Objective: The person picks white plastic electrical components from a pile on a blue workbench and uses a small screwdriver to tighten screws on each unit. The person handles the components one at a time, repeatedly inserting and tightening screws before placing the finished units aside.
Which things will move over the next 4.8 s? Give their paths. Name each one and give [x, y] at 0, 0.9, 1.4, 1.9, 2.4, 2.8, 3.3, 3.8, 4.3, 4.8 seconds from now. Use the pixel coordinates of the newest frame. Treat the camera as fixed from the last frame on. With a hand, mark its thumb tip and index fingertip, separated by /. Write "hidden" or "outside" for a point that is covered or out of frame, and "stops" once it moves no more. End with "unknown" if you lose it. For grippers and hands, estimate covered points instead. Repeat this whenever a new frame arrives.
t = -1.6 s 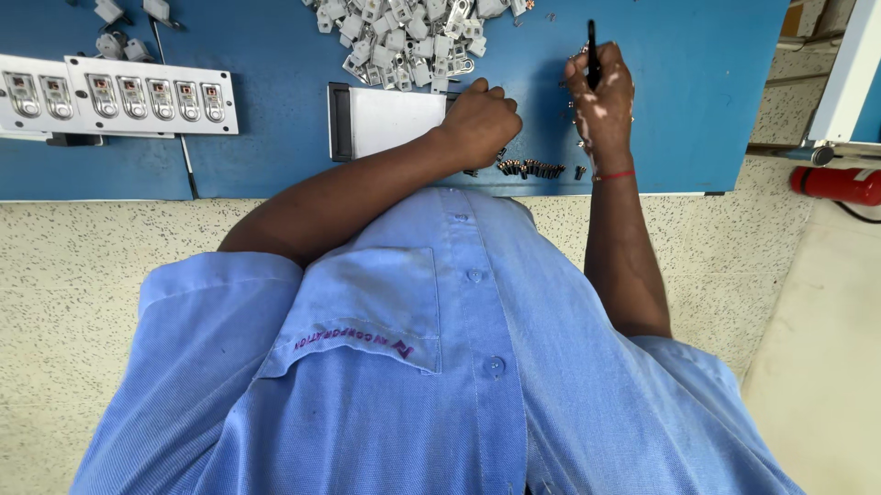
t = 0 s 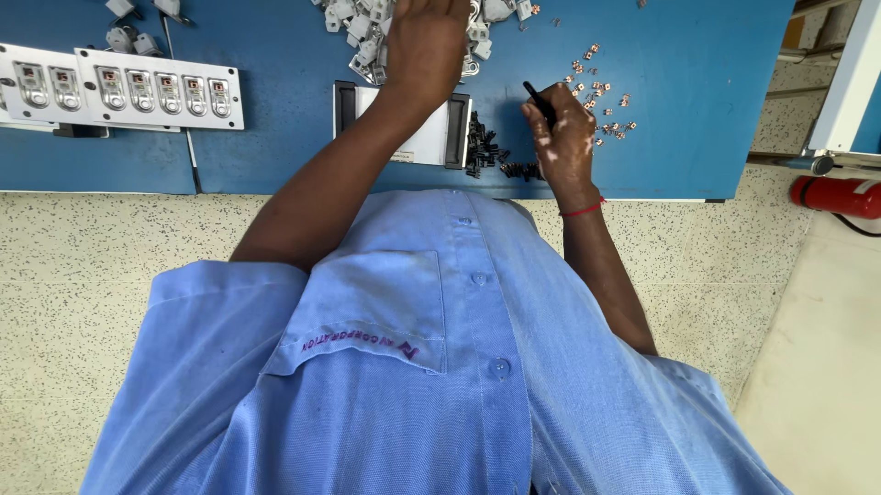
black tweezers: [541, 104] [578, 103] [573, 108] [540, 115] [630, 42] [630, 54] [564, 77] [532, 107] [517, 109] [508, 119]
white plastic electrical component: hidden [500, 122] [503, 117] [481, 117] hidden hidden hidden hidden hidden hidden
left hand: [452, 31]/[466, 5] [498, 135]/[508, 112] [504, 130]/[512, 108] [476, 131]/[486, 109] [247, 10]/outside [509, 164]/[522, 151] [496, 149]/[509, 144] [473, 112]/[479, 93] [475, 124]/[472, 94] [478, 136]/[473, 101]
right hand: [525, 103]/[535, 112] [572, 109]/[573, 99] [567, 118]/[570, 106] [543, 125]/[544, 120] [618, 64]/[627, 35] [610, 64]/[618, 52] [553, 93]/[558, 80] [522, 125]/[529, 114] [495, 118]/[495, 113] [482, 131]/[492, 109]

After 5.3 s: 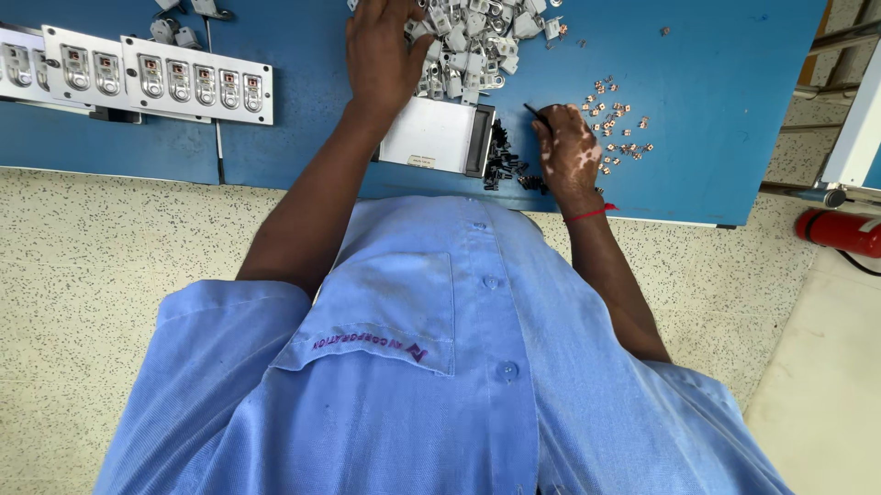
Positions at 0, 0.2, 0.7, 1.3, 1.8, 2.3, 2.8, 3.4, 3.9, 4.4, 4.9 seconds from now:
black tweezers: [540, 118] [543, 118] [562, 114] [561, 111] [554, 123] [613, 97] [601, 43] [558, 220] [552, 153] [547, 160] [560, 116]
white plastic electrical component: hidden [430, 50] [476, 101] [493, 129] [497, 130] outside outside outside hidden hidden hidden
left hand: [429, 37]/[417, 15] [432, 56]/[421, 36] [481, 117]/[486, 94] [504, 144]/[511, 122] [509, 146]/[514, 124] [254, 9]/outside [507, 133]/[522, 130] [527, 132]/[538, 123] [513, 148]/[515, 129] [519, 165]/[515, 147] [490, 73]/[497, 49]
right hand: [536, 120]/[549, 118] [539, 126]/[551, 126] [549, 112]/[553, 116] [565, 107]/[561, 95] [544, 123]/[544, 119] [600, 98]/[591, 100] [594, 56]/[603, 52] [545, 230]/[539, 216] [543, 156]/[549, 143] [533, 159]/[536, 144] [553, 115]/[563, 122]

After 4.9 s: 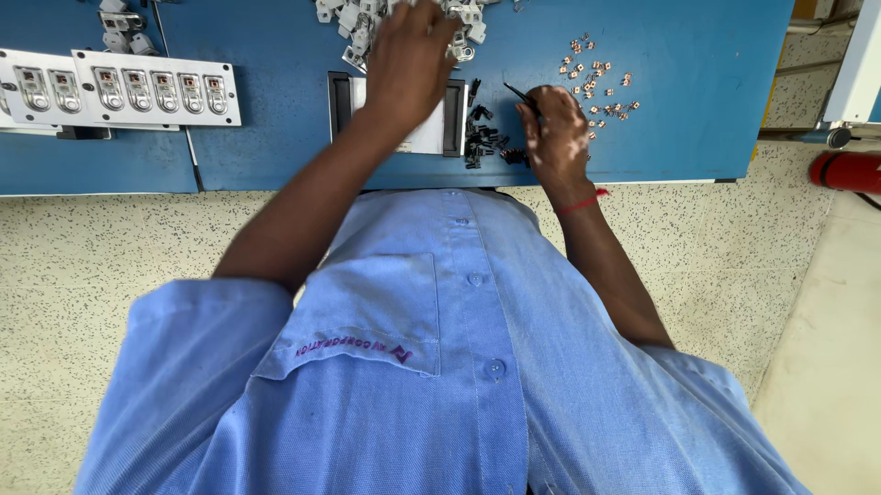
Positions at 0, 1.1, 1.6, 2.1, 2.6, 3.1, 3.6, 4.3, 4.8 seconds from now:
black tweezers: [524, 99] [500, 81] [534, 84] [530, 99] [579, 38] [576, 42] [525, 95] [499, 107] [502, 104]
white plastic electrical component: hidden [475, 107] [478, 106] [253, 21] outside stops
left hand: [446, 60]/[451, 35] [480, 119]/[476, 104] [482, 119]/[476, 102] [226, 24]/[241, 11] [462, 112]/[465, 95] [467, 120]/[476, 110] [465, 133]/[475, 114] [455, 133]/[447, 105] [454, 128]/[445, 110]
right hand: [518, 99]/[529, 105] [491, 89]/[495, 82] [515, 92]/[517, 83] [521, 98]/[517, 97] [581, 59]/[583, 50] [582, 58]/[577, 54] [496, 114]/[509, 106] [461, 131]/[470, 116] [466, 129]/[471, 113]

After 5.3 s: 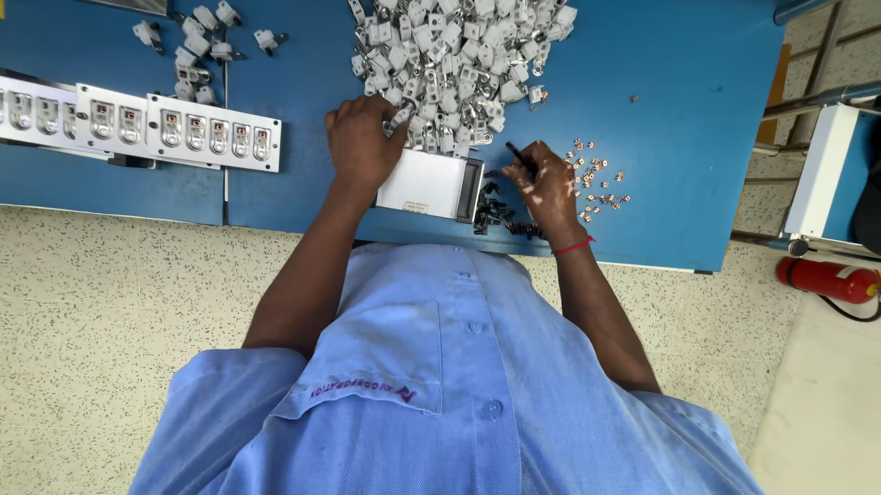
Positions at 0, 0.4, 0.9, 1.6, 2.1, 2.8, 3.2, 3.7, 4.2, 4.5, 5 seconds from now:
black tweezers: [522, 159] [507, 157] [512, 157] [568, 139] [539, 165] [607, 113] [610, 113] [541, 161] [538, 158] [536, 140] [511, 147]
white plastic electrical component: [395, 121] [475, 155] [491, 153] [507, 162] [480, 163] [246, 58] stops
left hand: [404, 127]/[391, 113] [471, 170]/[467, 152] [484, 168]/[491, 143] [502, 179]/[502, 159] [469, 169]/[474, 152] [463, 147]/[476, 134] [496, 169]/[507, 164] [496, 159]/[503, 146] [473, 158]/[467, 139] [414, 109]/[414, 87] [467, 155]/[471, 131]
right hand: [504, 172]/[521, 166] [492, 167]/[504, 157] [496, 167]/[506, 152] [560, 143]/[565, 134] [531, 178]/[529, 171] [601, 133]/[611, 121] [604, 126]/[607, 119] [513, 160]/[524, 144] [511, 164]/[523, 150] [528, 141]/[541, 142] [500, 149]/[505, 142]

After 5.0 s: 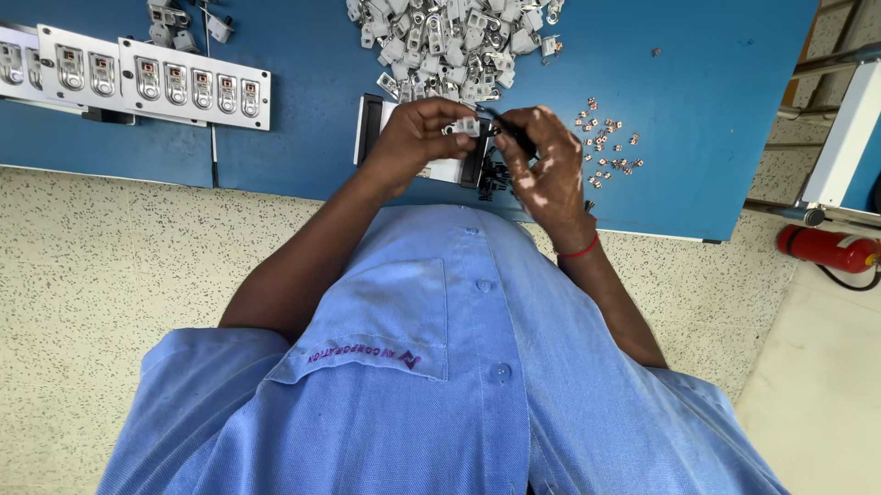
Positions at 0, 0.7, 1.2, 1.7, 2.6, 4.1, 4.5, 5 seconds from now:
black tweezers: [512, 132] [541, 123] [538, 136] [530, 139] [534, 140] [550, 139] [533, 148] [633, 112]
white plastic electrical component: [468, 128] [467, 145] [468, 144] [468, 143] [474, 143] [479, 145] [475, 148] [270, 21]
left hand: [465, 140]/[470, 115] [479, 159]/[484, 136] [484, 158]/[487, 136] [486, 155]/[490, 130] [491, 156]/[494, 134] [492, 159]/[497, 139] [493, 165]/[500, 144] [297, 29]/outside
right hand: [500, 134]/[505, 127] [533, 128]/[535, 118] [527, 142]/[529, 131] [515, 145]/[517, 137] [522, 144]/[522, 136] [533, 143]/[534, 139] [519, 151]/[517, 147] [616, 109]/[619, 108]

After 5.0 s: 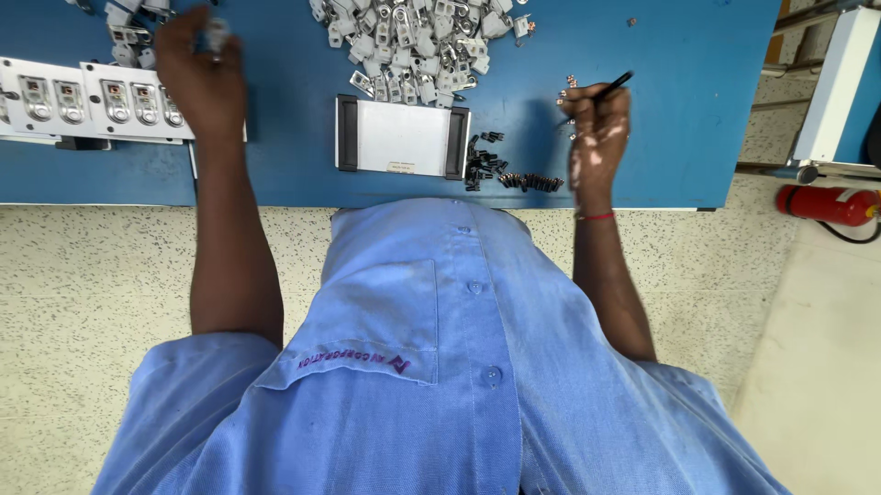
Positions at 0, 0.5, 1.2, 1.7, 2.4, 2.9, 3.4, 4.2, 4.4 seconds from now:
black tweezers: [600, 94] [582, 71] [561, 78] [568, 77] [585, 91] [541, 80] [513, 105] [476, 132] [479, 133]
white plastic electrical component: [216, 37] [182, 15] [182, 15] hidden hidden hidden hidden hidden hidden
small black screw: hidden hidden [474, 133] [453, 135] [446, 131] [449, 132] [451, 129] [460, 131] [461, 132]
left hand: [249, 42]/[212, 11] [475, 138]/[488, 133] [467, 141]/[467, 129] [456, 142]/[458, 128] [454, 139]/[456, 125] [452, 138]/[458, 121] [452, 137]/[455, 129] stops
right hand: [582, 92]/[586, 90] [568, 89]/[580, 84] [552, 93]/[562, 81] [561, 92]/[558, 83] [568, 99]/[571, 95] [533, 89]/[543, 83] [499, 123]/[499, 119] [469, 133]/[470, 119] [468, 133]/[472, 120]

